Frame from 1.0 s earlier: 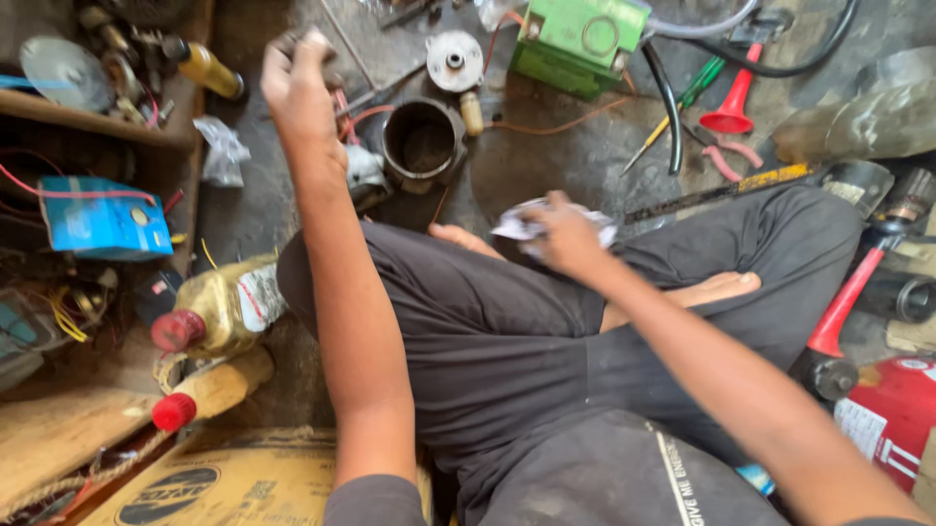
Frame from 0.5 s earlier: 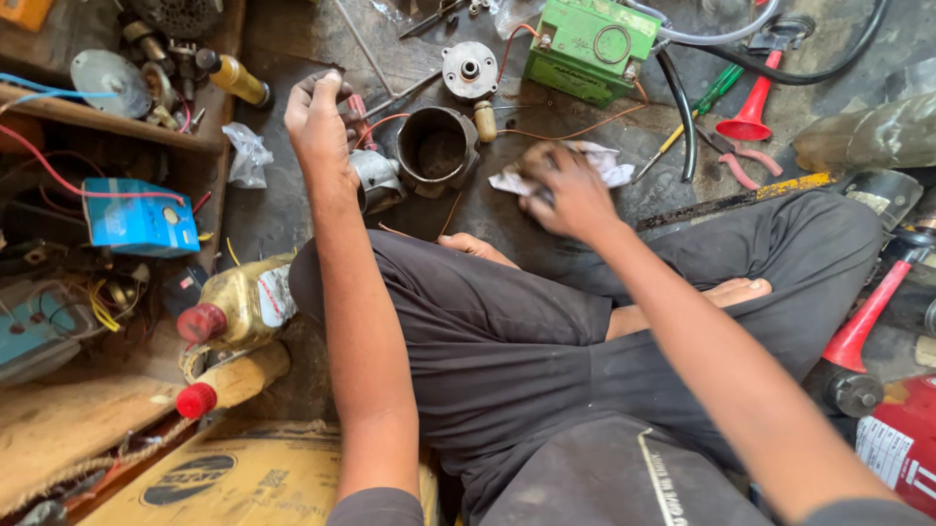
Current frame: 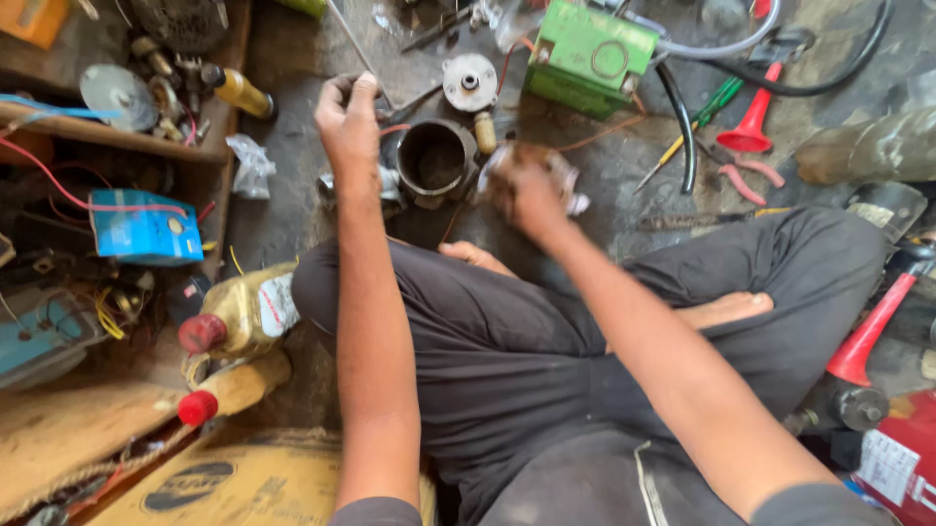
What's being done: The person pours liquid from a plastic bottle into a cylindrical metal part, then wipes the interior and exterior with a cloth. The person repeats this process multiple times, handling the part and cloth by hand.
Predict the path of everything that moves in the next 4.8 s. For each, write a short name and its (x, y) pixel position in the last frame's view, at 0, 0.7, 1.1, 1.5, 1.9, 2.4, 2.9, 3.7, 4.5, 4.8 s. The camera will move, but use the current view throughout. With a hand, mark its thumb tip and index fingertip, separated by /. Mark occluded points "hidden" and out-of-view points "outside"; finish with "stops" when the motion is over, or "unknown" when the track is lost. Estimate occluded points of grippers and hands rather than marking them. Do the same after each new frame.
stained white cloth rag: (526, 178) (532, 208) (609, 229) (622, 209) (604, 203) (564, 177) (516, 231) (535, 243) (570, 237) (577, 214)
left hand: (367, 75)/(368, 75) (370, 81)/(371, 81) (340, 80)/(343, 81) (342, 70)/(343, 72) (345, 69)/(346, 71) (358, 73)/(357, 72) (354, 77)/(354, 76) (353, 83)/(352, 84) (535, 125)/(533, 123) (504, 112)/(504, 121)
right hand: (496, 193)/(494, 171) (524, 225)/(524, 194) (641, 218)/(619, 207) (644, 178)/(620, 171) (625, 212)/(622, 203) (558, 186)/(573, 162) (529, 251)/(516, 232) (553, 264)/(539, 247) (573, 252)/(570, 232) (576, 228)/(579, 200)

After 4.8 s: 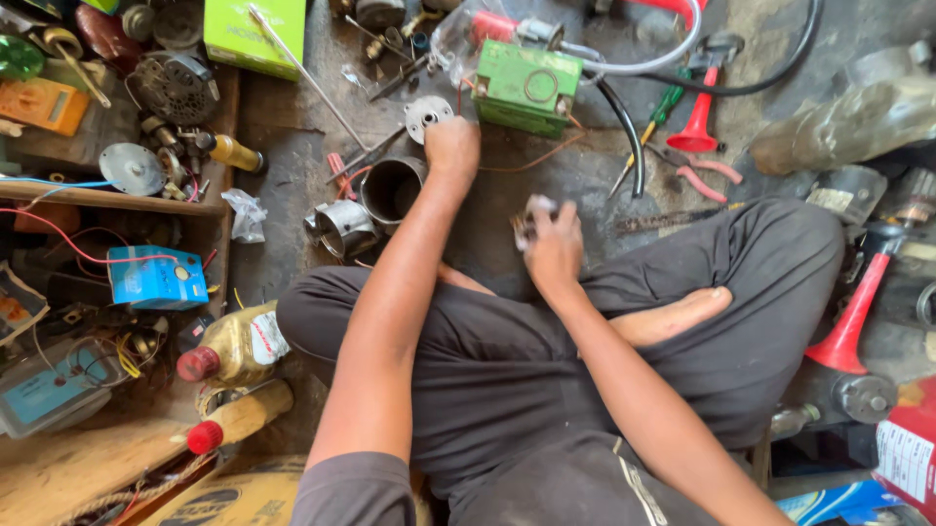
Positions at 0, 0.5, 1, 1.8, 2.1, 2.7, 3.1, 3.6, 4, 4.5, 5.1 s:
stained white cloth rag: (532, 221) (495, 241) (495, 239) (487, 215) (449, 230) (533, 214) (546, 208) (456, 223) (491, 190) (564, 193) (465, 193)
left hand: (463, 134)/(465, 142) (475, 147)/(473, 143) (475, 152)/(478, 151) (312, 187)/(303, 179) (300, 179)/(302, 171) (324, 171)/(327, 173) (321, 168)/(323, 175) (312, 173)/(326, 178) (299, 176)/(324, 183) (304, 174)/(326, 181) (305, 183)/(326, 187)
right hand: (534, 234)/(532, 208) (499, 264)/(507, 245) (466, 233)/(467, 227) (485, 219)/(486, 207) (454, 238)/(447, 223) (535, 225)/(528, 211) (554, 207)/(549, 192) (455, 243)/(461, 231) (493, 205)/(484, 187) (573, 197)/(565, 188) (465, 196)/(463, 186)

